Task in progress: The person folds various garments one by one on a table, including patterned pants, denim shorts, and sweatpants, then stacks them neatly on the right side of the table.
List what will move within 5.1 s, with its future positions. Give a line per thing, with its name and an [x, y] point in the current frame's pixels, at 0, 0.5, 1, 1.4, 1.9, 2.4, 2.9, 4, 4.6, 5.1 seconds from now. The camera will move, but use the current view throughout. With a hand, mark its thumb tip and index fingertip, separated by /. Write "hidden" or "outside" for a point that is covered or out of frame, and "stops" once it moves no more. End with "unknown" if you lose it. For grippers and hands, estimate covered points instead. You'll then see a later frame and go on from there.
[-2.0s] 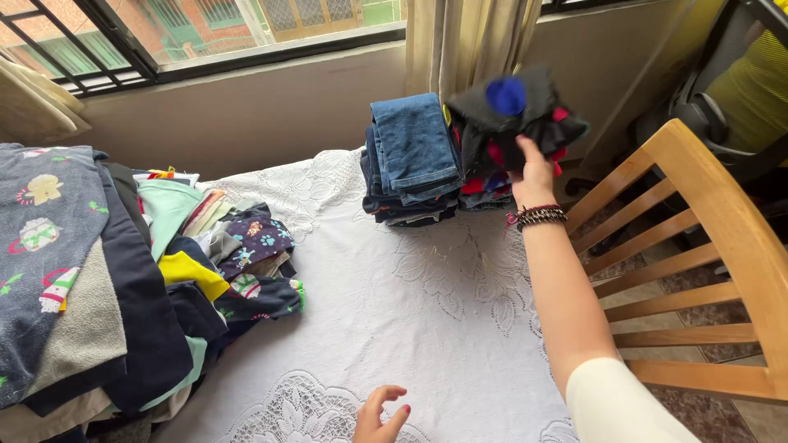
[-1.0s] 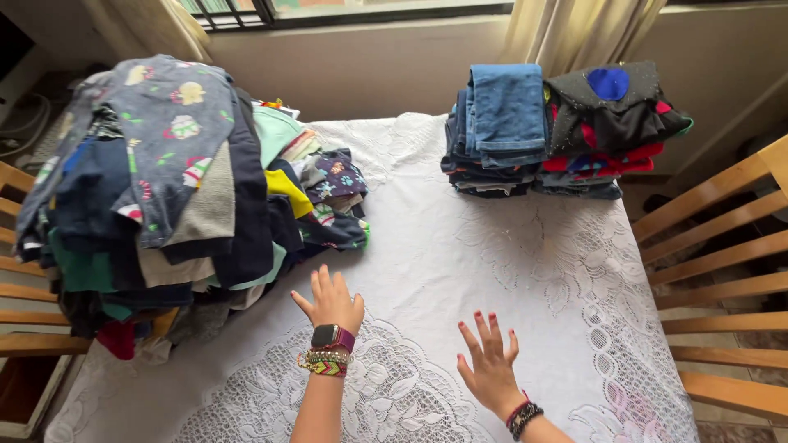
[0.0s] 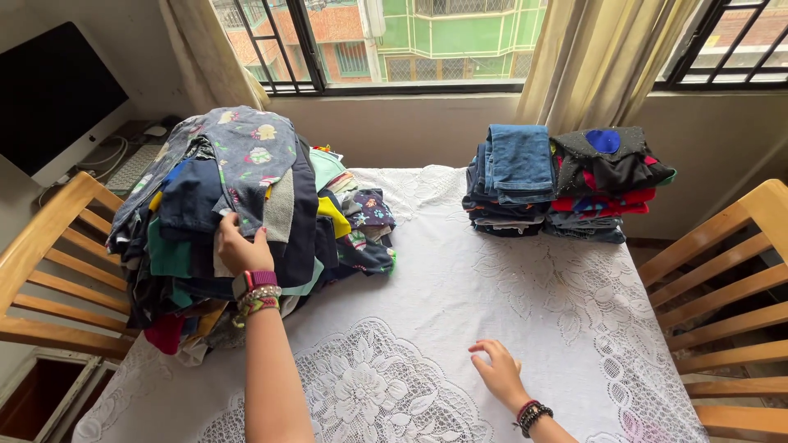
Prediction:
blue-gray Christmas-print pants: [240, 154] [260, 162] [306, 238] [353, 280] [480, 348] [459, 366] [437, 373] [454, 364] [479, 357] [492, 351]
left hand: [262, 229]/[237, 215] [374, 273]/[371, 256] [371, 309]/[387, 315] [416, 322]/[413, 311] [445, 346]/[427, 317] [469, 371]/[472, 328] [424, 369]/[449, 333] [458, 350]/[464, 350] [436, 348]/[442, 349] [451, 363]/[463, 353]
right hand: [473, 355]/[467, 353] [421, 270]/[397, 281] [411, 305]/[409, 300] [474, 346]/[430, 366] [533, 358]/[526, 359] [483, 350]/[488, 317] [460, 371]/[460, 356] [480, 357]/[483, 339] [515, 331]/[520, 313] [532, 327]/[543, 308]

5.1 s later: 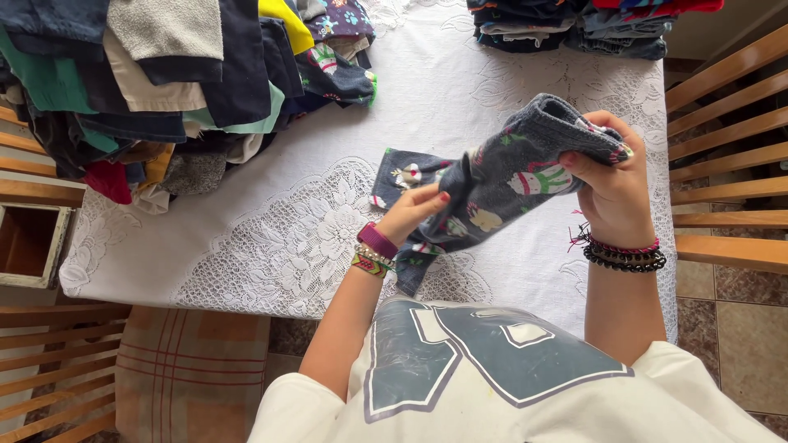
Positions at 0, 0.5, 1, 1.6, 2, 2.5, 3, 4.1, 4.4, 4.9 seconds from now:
blue-gray Christmas-print pants: [492, 185] [519, 180] [563, 176] [461, 211] [462, 214] [470, 219] [467, 218] [464, 227] [464, 226] [470, 207]
left hand: [447, 199]/[460, 188] [449, 212]/[442, 179] [431, 252]/[430, 242] [355, 224]/[341, 224] [340, 233]/[328, 236] [347, 239]/[343, 222] [365, 229]/[352, 228] [341, 252]/[323, 276] [356, 229]/[334, 236] [349, 196]/[334, 195]
right hand: [559, 159]/[578, 134] [600, 152]/[616, 126] [691, 132]/[702, 94] [567, 210]/[584, 208] [591, 194]/[601, 188] [580, 193]/[599, 194] [562, 200]/[568, 200] [577, 221]/[594, 233] [569, 197]/[580, 197] [581, 193]/[604, 185]

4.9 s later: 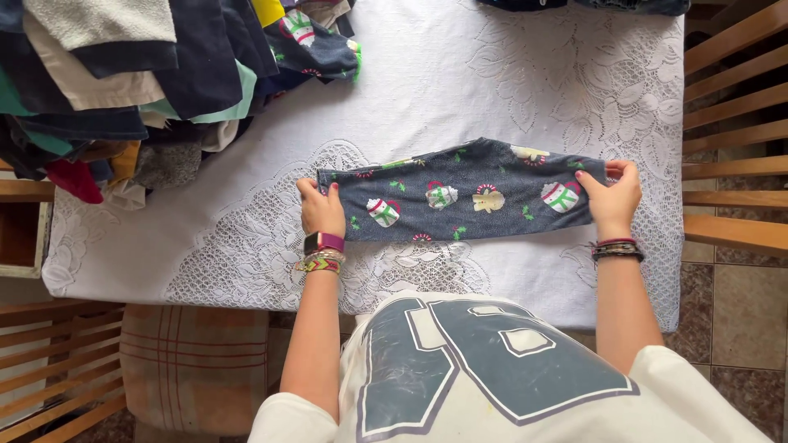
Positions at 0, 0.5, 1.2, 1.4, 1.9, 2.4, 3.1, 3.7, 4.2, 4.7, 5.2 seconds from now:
blue-gray Christmas-print pants: [463, 193] [463, 195] [464, 199] [464, 200] [428, 197] [414, 196] [419, 197] [464, 194] [462, 195] outside outside
left hand: [334, 185]/[317, 185] [447, 199]/[448, 172] [399, 192]/[384, 164] [440, 188]/[447, 174] [487, 185]/[486, 182] [437, 195]/[426, 182] [368, 202]/[358, 195] [452, 204]/[449, 189] [446, 191]/[445, 189] outside outside
right hand: [582, 174]/[607, 165] [458, 192]/[461, 164] [568, 193]/[606, 172] [565, 196]/[584, 185] [489, 207]/[505, 185] [454, 203]/[453, 176] [435, 212]/[431, 181] [495, 195]/[507, 186] [490, 189]/[488, 188] outside outside

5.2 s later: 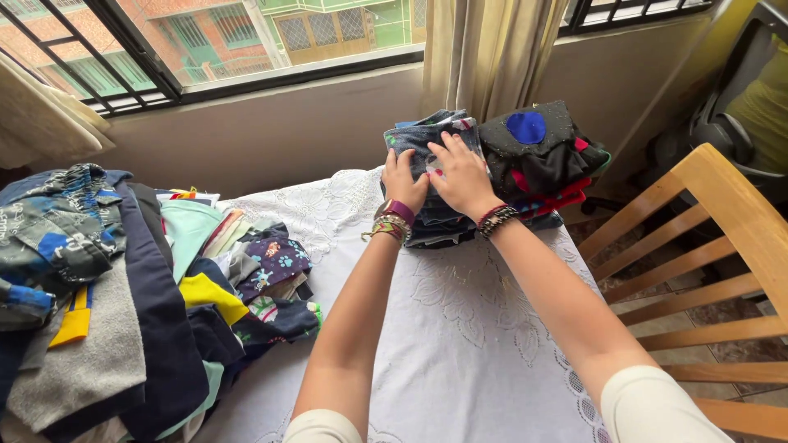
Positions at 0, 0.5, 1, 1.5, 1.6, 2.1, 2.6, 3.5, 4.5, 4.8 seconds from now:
blue-gray Christmas-print pants: [431, 145] [431, 172] stops
gray and blue camouflage shorts: [55, 240] [55, 240] [55, 240] [55, 240] [41, 236] [118, 228] [378, 358] [389, 411] outside outside
left hand: [427, 175]/[413, 152] [425, 201]/[418, 172] [376, 407]/[367, 385] [117, 310]/[69, 298] [73, 303]/[30, 302] [143, 285]/[165, 266] [325, 362]/[315, 364] [401, 412]/[371, 387] outside/[342, 387] outside/[407, 423]
right hand: [431, 172]/[431, 145] [423, 172]/[419, 144] [421, 353]/[418, 322] [373, 373]/[366, 341] [365, 371]/[358, 344] [353, 375]/[344, 360] [387, 395]/[407, 319] [414, 431]/[408, 438] outside outside/[427, 435]

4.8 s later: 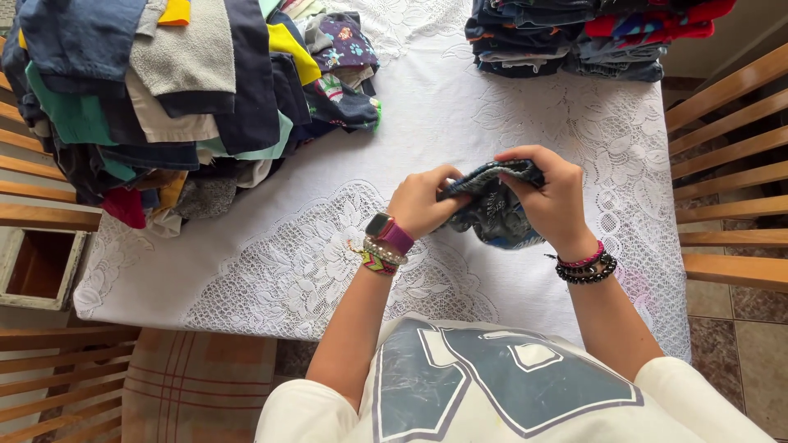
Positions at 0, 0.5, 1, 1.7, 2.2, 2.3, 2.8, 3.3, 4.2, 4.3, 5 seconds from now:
gray and blue camouflage shorts: [495, 206] [460, 201] [495, 219] [485, 208] [481, 205] [478, 197] outside outside stops
navy pants with tan pocket trim: [76, 39] [76, 39] [76, 39] [76, 39] [76, 39] [76, 39] [76, 39] [76, 39] outside outside [454, 189]
left hand: [469, 199]/[464, 182] [446, 157]/[453, 150] [475, 205]/[458, 152] [461, 215]/[458, 197] [462, 196]/[455, 176] [460, 199]/[452, 169] [421, 147]/[417, 130] [401, 165]/[400, 150] [203, 29]/[203, 45] [259, 43]/[262, 59] [468, 201]/[464, 173]
right hand: [498, 171]/[499, 158] [464, 201]/[470, 168] [506, 181]/[514, 155] [513, 213]/[532, 171] [517, 217]/[507, 197] [503, 214]/[492, 188] outside outside [451, 174]/[443, 171] [442, 160]/[424, 163] [489, 179]/[476, 169]

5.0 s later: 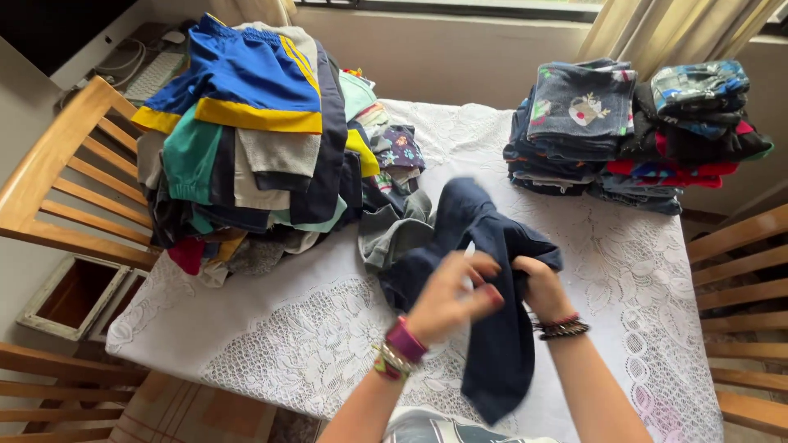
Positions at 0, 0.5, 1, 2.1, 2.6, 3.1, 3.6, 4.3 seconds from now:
navy pants with tan pocket trim: [486, 283] [483, 285] [512, 308] [498, 329] [519, 282] [581, 246] [567, 283] [495, 346]
left hand: [500, 295]/[497, 270] [472, 273]/[452, 233] [465, 292]/[481, 239] [446, 294]/[492, 269] [512, 301]/[508, 290] [498, 361]/[498, 322] [419, 316]/[416, 318] [377, 332]/[362, 317]
right hand: [515, 280]/[504, 269] [576, 290]/[502, 278] [522, 333]/[527, 291] [524, 299]/[527, 287] [558, 274]/[599, 219] [627, 241]/[630, 215] [678, 282]/[697, 290] [612, 357]/[617, 366]

